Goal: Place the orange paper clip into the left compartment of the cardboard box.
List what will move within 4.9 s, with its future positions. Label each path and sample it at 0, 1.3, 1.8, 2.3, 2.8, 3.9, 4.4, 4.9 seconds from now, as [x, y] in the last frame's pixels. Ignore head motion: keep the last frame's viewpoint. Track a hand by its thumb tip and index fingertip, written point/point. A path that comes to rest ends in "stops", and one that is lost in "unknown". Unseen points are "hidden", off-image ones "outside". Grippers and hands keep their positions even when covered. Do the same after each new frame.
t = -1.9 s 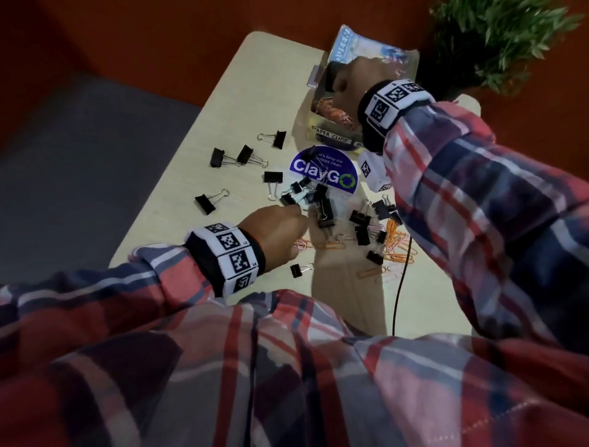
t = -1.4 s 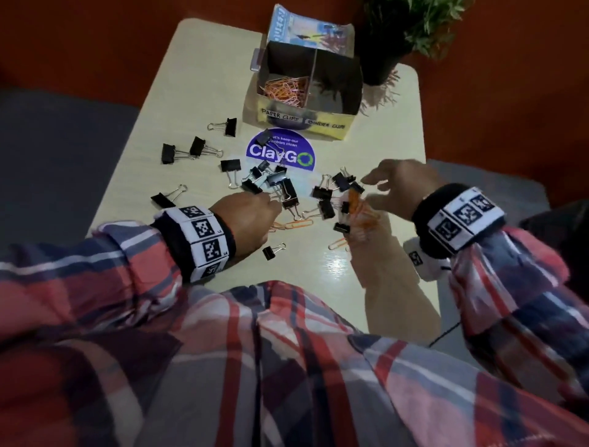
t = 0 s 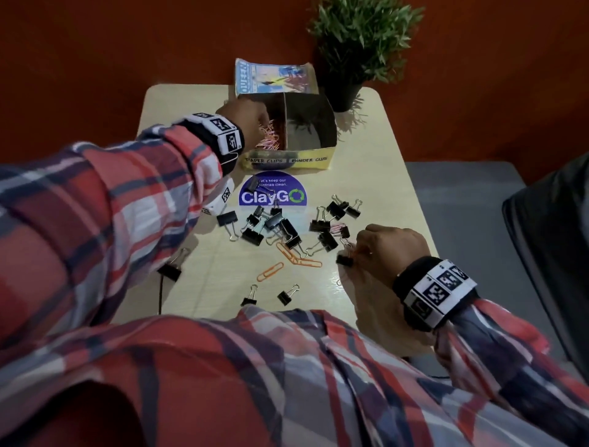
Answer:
bunch of orange paper clips: [363, 250] [363, 250] [363, 250] hidden hidden [327, 165] hidden hidden
left hand: [263, 131]/[266, 123] [275, 258]/[284, 247] [310, 265]/[305, 238] [304, 262]/[304, 256] [296, 263]/[299, 264] [266, 173]/[269, 169] [266, 272]/[269, 268] [266, 272]/[269, 274]
right hand: [351, 245]/[360, 248] [248, 123]/[245, 120] [307, 137]/[311, 144] [346, 268]/[363, 247] [349, 255]/[354, 250] [339, 175]/[338, 178] [246, 122]/[250, 117] [344, 184]/[340, 191]

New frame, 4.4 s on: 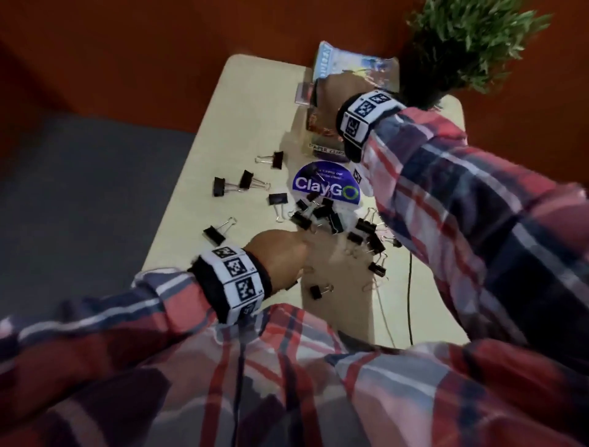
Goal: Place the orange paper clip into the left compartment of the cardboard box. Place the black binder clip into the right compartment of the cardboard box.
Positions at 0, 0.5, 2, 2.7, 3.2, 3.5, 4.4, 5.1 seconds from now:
pink paper clip: hidden [254, 138] hidden hidden [255, 129] [254, 133] [249, 126] hidden
left hand: [305, 261]/[307, 258] [304, 260]/[308, 264] [278, 165]/[283, 158] [256, 132]/[243, 131] [246, 137]/[241, 136] [243, 140]/[241, 136] [241, 135]/[237, 131] [339, 111]/[336, 101]
right hand: [320, 107]/[324, 103] [405, 192]/[399, 198] [378, 235]/[385, 225] [378, 227]/[386, 234] [357, 141]/[364, 147] [330, 108]/[335, 106] [374, 224]/[385, 187] [357, 233]/[351, 225]

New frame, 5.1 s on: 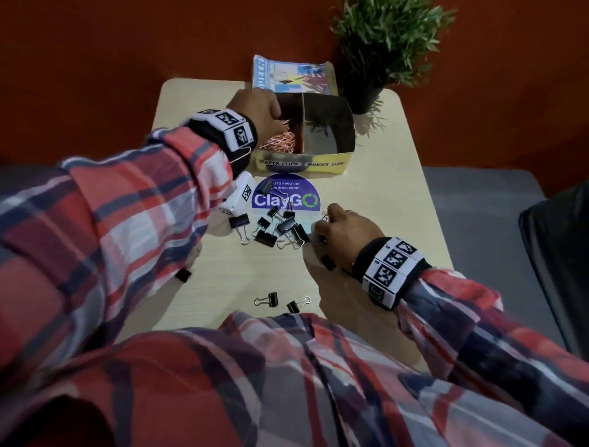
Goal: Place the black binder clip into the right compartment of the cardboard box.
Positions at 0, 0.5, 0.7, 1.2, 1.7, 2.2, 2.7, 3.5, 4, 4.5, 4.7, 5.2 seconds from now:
black binder clip: [183, 275] [183, 275] [198, 263] hidden hidden hidden hidden hidden hidden hidden hidden hidden
bunch of black binder clips: [281, 229] [281, 229] [281, 229] [292, 222] [298, 222] [313, 151] [324, 134] hidden hidden hidden hidden hidden
black binder clip: [328, 226] [329, 221] [327, 221] [326, 125] [330, 146] hidden hidden hidden hidden hidden hidden hidden
few black binder clips: [326, 254] [326, 254] [326, 254] [326, 254] [331, 226] [323, 234] [332, 223] [315, 136] hidden hidden hidden hidden
black binder clip: hidden [349, 269] [349, 269] [349, 269] [349, 269] [349, 269] [349, 269] [349, 269] [349, 269] [350, 253] [351, 247] [352, 230]
left hand: [282, 124]/[278, 114] [201, 267]/[185, 230] [208, 272]/[207, 245] [298, 253]/[305, 204] [295, 241]/[306, 225] [321, 172]/[329, 148] [333, 132]/[333, 109] [267, 230]/[249, 190] [266, 224]/[269, 213] [311, 162]/[312, 162] [339, 119]/[339, 119] [295, 192]/[289, 176]
right hand: [324, 239]/[317, 233] [331, 223]/[320, 215] [329, 221]/[318, 214] [330, 129]/[318, 120] [338, 248]/[321, 218] [338, 250]/[325, 232] [334, 231]/[326, 229] [327, 129]/[313, 126] [348, 271]/[343, 239] [336, 263]/[331, 259] [333, 263]/[329, 255] [353, 230]/[347, 235]

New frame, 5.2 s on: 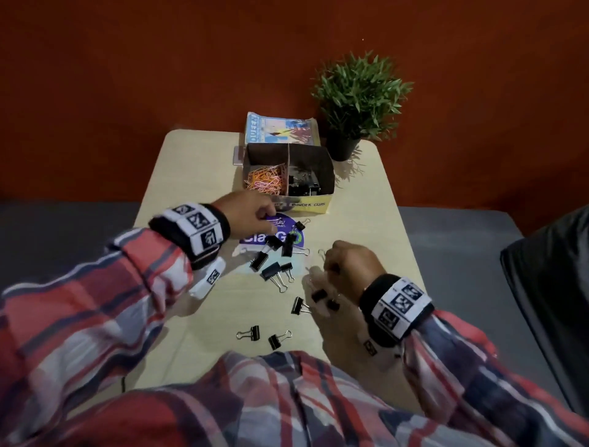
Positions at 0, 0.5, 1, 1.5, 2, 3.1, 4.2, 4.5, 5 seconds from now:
black binder clip: [331, 265] [312, 156] hidden hidden hidden hidden hidden hidden hidden
black binder clip: hidden hidden hidden [239, 267] [239, 267] [256, 210] [262, 244] [304, 183] hidden
left hand: [278, 230]/[273, 216] [282, 271]/[281, 238] [251, 266]/[257, 259] [289, 172]/[293, 167] [287, 178]/[289, 172] [256, 224]/[260, 223] [262, 248]/[266, 245] [302, 187]/[308, 180] [261, 335]/[273, 298]
right hand: [331, 265]/[327, 270] [322, 159]/[318, 150] [285, 268]/[278, 252] [299, 277]/[287, 263] [302, 273]/[295, 264] [316, 298]/[293, 269] [299, 284]/[294, 276] [300, 288]/[295, 283] [305, 278]/[298, 266]

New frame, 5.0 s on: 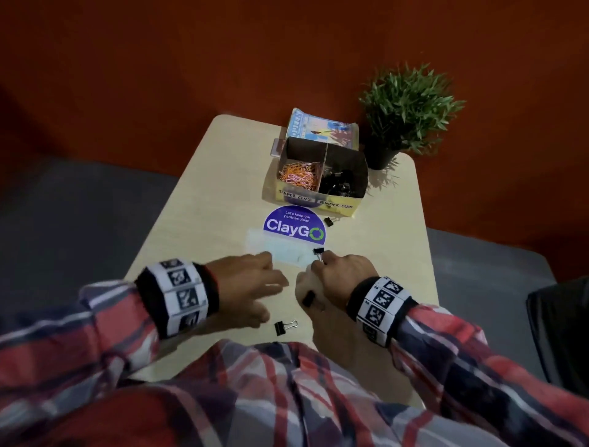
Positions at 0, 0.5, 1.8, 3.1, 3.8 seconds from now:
black binder clip: [280, 328] hidden [346, 189] hidden hidden
black binder clip: [308, 299] [308, 299] [308, 299] [317, 309] [324, 316]
small black binder clip: [329, 222] [329, 222] [329, 222] [318, 211] hidden
left hand: [270, 318]/[287, 286] [266, 325]/[268, 332] [341, 187]/[349, 188] [314, 315]/[333, 286] [321, 311]/[328, 310]
right hand: [320, 274]/[315, 262] [348, 172]/[342, 166] [340, 288]/[344, 288] [320, 229]/[316, 219] [369, 252]/[365, 250]

